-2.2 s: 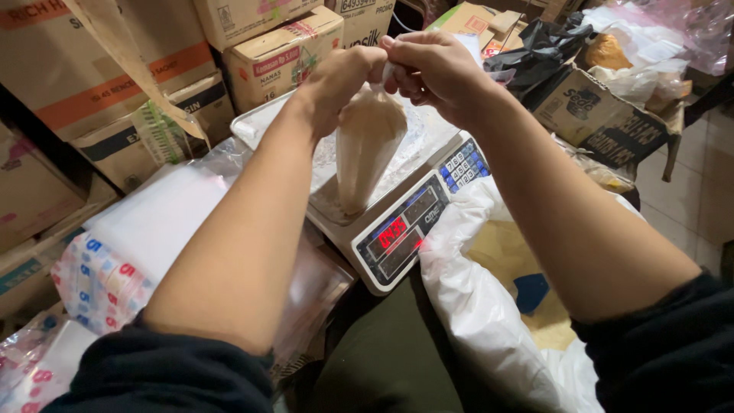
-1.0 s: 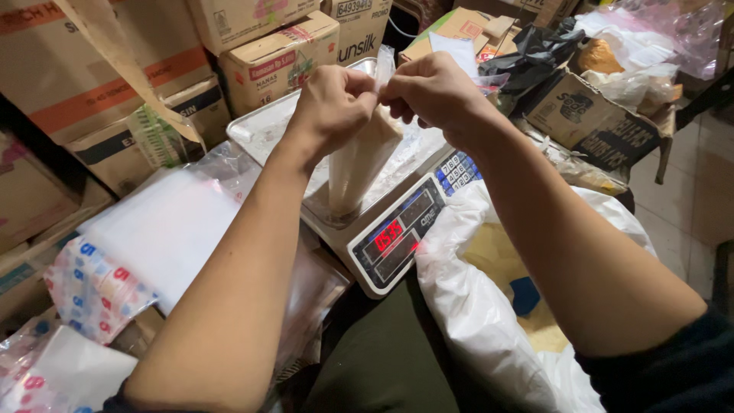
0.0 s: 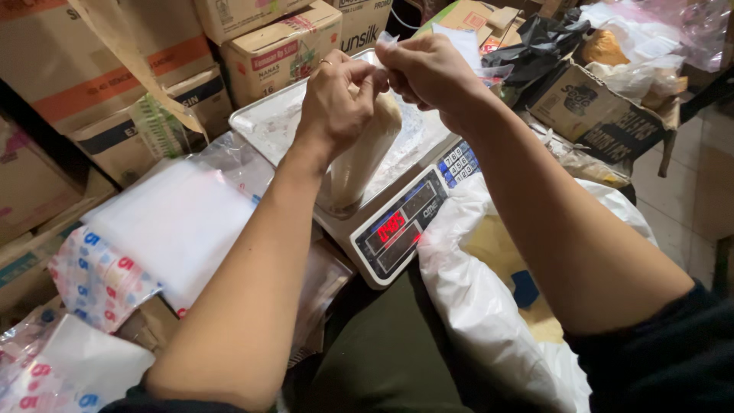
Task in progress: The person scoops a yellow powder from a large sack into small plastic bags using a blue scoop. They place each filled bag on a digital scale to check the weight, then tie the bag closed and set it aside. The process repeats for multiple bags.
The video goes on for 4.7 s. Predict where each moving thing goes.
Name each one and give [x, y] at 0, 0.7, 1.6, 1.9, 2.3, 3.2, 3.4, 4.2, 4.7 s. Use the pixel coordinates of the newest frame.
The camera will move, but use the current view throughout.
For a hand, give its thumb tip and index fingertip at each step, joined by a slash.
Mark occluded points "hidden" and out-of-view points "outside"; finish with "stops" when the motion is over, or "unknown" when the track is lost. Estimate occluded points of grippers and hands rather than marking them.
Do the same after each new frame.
knotted plastic bag of yellow powder: [362, 158] [358, 142] [361, 115] [382, 113] [407, 134] [439, 194] [453, 220] [565, 285] [675, 390]
left hand: [374, 76]/[381, 80] [343, 75]/[349, 69] [389, 131]/[353, 94] [410, 129]/[375, 96] [441, 151]/[405, 116] [425, 151]/[440, 152] [411, 162]/[433, 193] [542, 221]/[544, 251] [680, 323]/[648, 349]
right hand: [378, 41]/[395, 80] [378, 68]/[380, 65] [351, 175]/[369, 103] [368, 175]/[392, 102] [390, 195]/[423, 117] [432, 240]/[456, 159] [473, 237]/[481, 171] [605, 307]/[558, 269] outside/[674, 375]

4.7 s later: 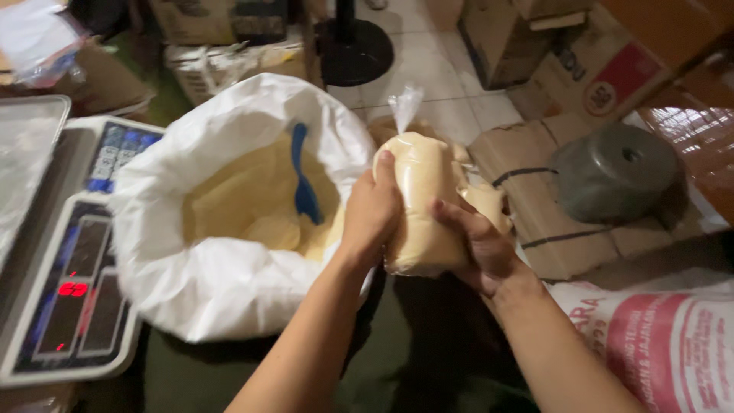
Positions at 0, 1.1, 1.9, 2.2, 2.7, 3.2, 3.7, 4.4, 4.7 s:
knotted plastic bag of yellow powder: [420, 201] [481, 163] hidden hidden hidden hidden hidden hidden hidden
left hand: [383, 149]/[400, 180] [469, 162]/[455, 150] [436, 141]/[424, 130] [428, 132]/[420, 121] [256, 143]/[262, 132] outside outside outside outside
right hand: [440, 202]/[415, 189] [481, 150]/[457, 167] [429, 149]/[416, 155] [443, 122]/[450, 110] [288, 109]/[295, 89] [7, 311]/outside outside outside outside

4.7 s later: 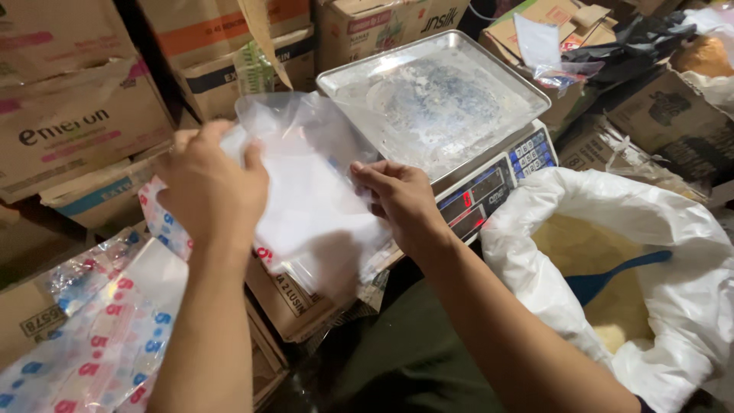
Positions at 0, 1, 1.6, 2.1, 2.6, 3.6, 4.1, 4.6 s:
open clear plastic bag: [319, 184] [410, 182] [463, 184] [530, 179] [597, 199] [590, 183] [596, 184] [589, 197]
left hand: [259, 140]/[230, 132] [409, 153]/[410, 168] [459, 158]/[427, 154] [509, 178]/[533, 177] [576, 203]/[588, 175] [567, 188]/[585, 159] [570, 188]/[590, 162] [564, 201]/[583, 169]
right hand: [355, 167]/[357, 179] [452, 177]/[470, 195] [509, 162]/[489, 164] [518, 197]/[526, 174] [569, 249]/[568, 252] [540, 249]/[586, 221] [520, 270]/[518, 223] [530, 286]/[528, 297]

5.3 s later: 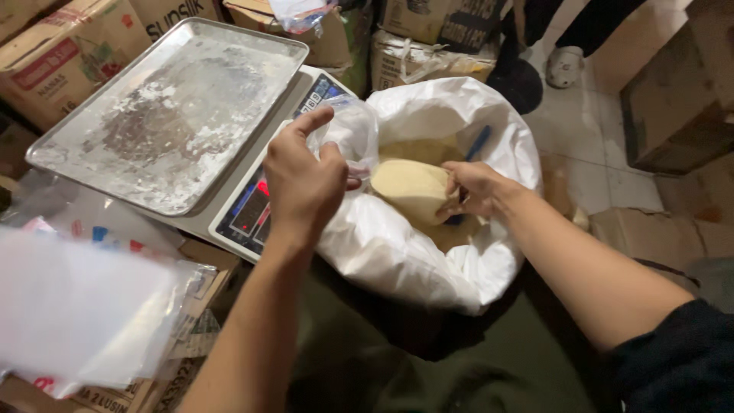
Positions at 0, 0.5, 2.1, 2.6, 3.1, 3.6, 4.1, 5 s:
open clear plastic bag: [350, 138] [388, 155] [439, 166] [453, 164] [430, 164] [274, 70] [125, 83] [179, 122]
clear plastic measuring cup: [415, 190] [452, 121] [516, 56] [544, 32] [573, 8] [455, 170] [411, 186] [403, 186]
left hand: [326, 150]/[328, 115] [388, 135]/[397, 140] [447, 86]/[476, 63] [454, 88]/[472, 47] [420, 90]/[436, 50] outside outside [237, 73]/[248, 59]
right hand: [450, 193]/[430, 177] [502, 115]/[478, 96] outside unknown

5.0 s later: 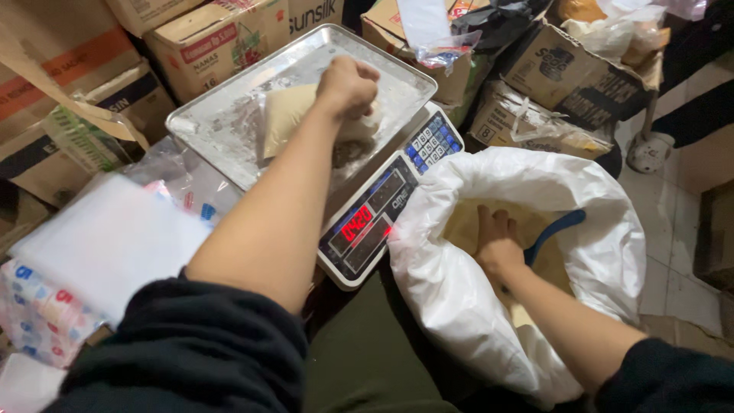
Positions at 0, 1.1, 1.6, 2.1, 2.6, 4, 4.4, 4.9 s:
open clear plastic bag: [296, 117] [296, 112] [294, 110] [343, 120] [346, 116] [319, 94] [334, 103] [348, 114]
clear plastic measuring cup: [476, 235] [487, 255] [518, 217] [513, 98] [455, 82] [426, 61] [453, 61] [473, 73]
left hand: [366, 88]/[378, 76] [374, 93]/[382, 80] [376, 93]/[379, 77] [377, 81]/[383, 87] [377, 86]/[373, 90] [341, 40]/[360, 26] [370, 36]/[376, 43] [380, 74]/[388, 81]
right hand: [463, 252]/[481, 207] [514, 263]/[513, 255] [553, 231]/[534, 204] [551, 98]/[526, 77] [483, 71]/[478, 57] [465, 54]/[452, 44] [494, 53]/[486, 44] [512, 67]/[504, 56]

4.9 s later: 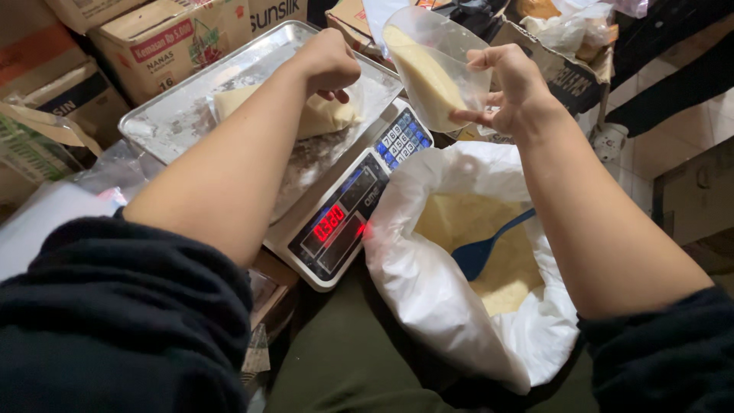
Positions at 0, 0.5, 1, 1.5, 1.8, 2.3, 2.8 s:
open clear plastic bag: [315, 115] [327, 112] [328, 106] [330, 111] [272, 111] [269, 117] [270, 119]
clear plastic measuring cup: [436, 69] [451, 78] [479, 94] [473, 253] [477, 277] [442, 244] hidden
left hand: [345, 73]/[355, 80] [368, 66]/[362, 77] [381, 29]/[369, 46] [380, 44]/[360, 45] [378, 54]/[367, 53] [360, 61]/[344, 55] [378, 71]/[342, 64]
right hand: [475, 62]/[468, 52] [490, 71]/[485, 60] [521, 87]/[506, 83] [503, 269]/[490, 253] [478, 271]/[463, 260] [398, 91]/[393, 84] [366, 82]/[362, 77]

